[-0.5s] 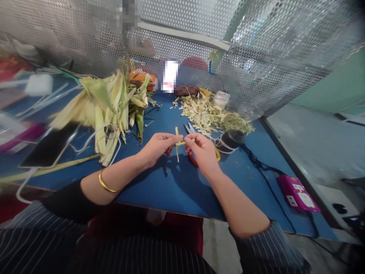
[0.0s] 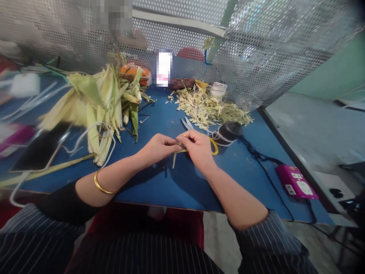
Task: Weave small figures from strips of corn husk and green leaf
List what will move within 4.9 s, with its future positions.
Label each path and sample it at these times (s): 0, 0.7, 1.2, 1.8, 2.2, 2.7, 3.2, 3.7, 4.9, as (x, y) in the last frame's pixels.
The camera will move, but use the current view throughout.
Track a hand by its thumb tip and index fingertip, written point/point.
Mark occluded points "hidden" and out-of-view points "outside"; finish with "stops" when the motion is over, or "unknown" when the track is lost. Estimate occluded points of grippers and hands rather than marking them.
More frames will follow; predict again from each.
woven corn husk strip figure: (178, 148) (176, 141) (172, 124) (173, 132) (180, 141) (179, 144) (175, 135) (171, 134) (177, 137)
left hand: (183, 148)/(181, 155) (182, 138)/(179, 145) (175, 129)/(175, 123) (177, 136)/(178, 128) (179, 142)/(181, 142) (183, 144)/(182, 149) (176, 131)/(178, 138) (174, 133)/(175, 135) (178, 137)/(179, 136)
right hand: (179, 138)/(179, 142) (181, 134)/(182, 140) (197, 125)/(191, 127) (171, 145)/(171, 153) (184, 134)/(182, 132) (183, 135)/(187, 140) (184, 132)/(184, 140) (186, 133)/(183, 141) (183, 139)/(183, 144)

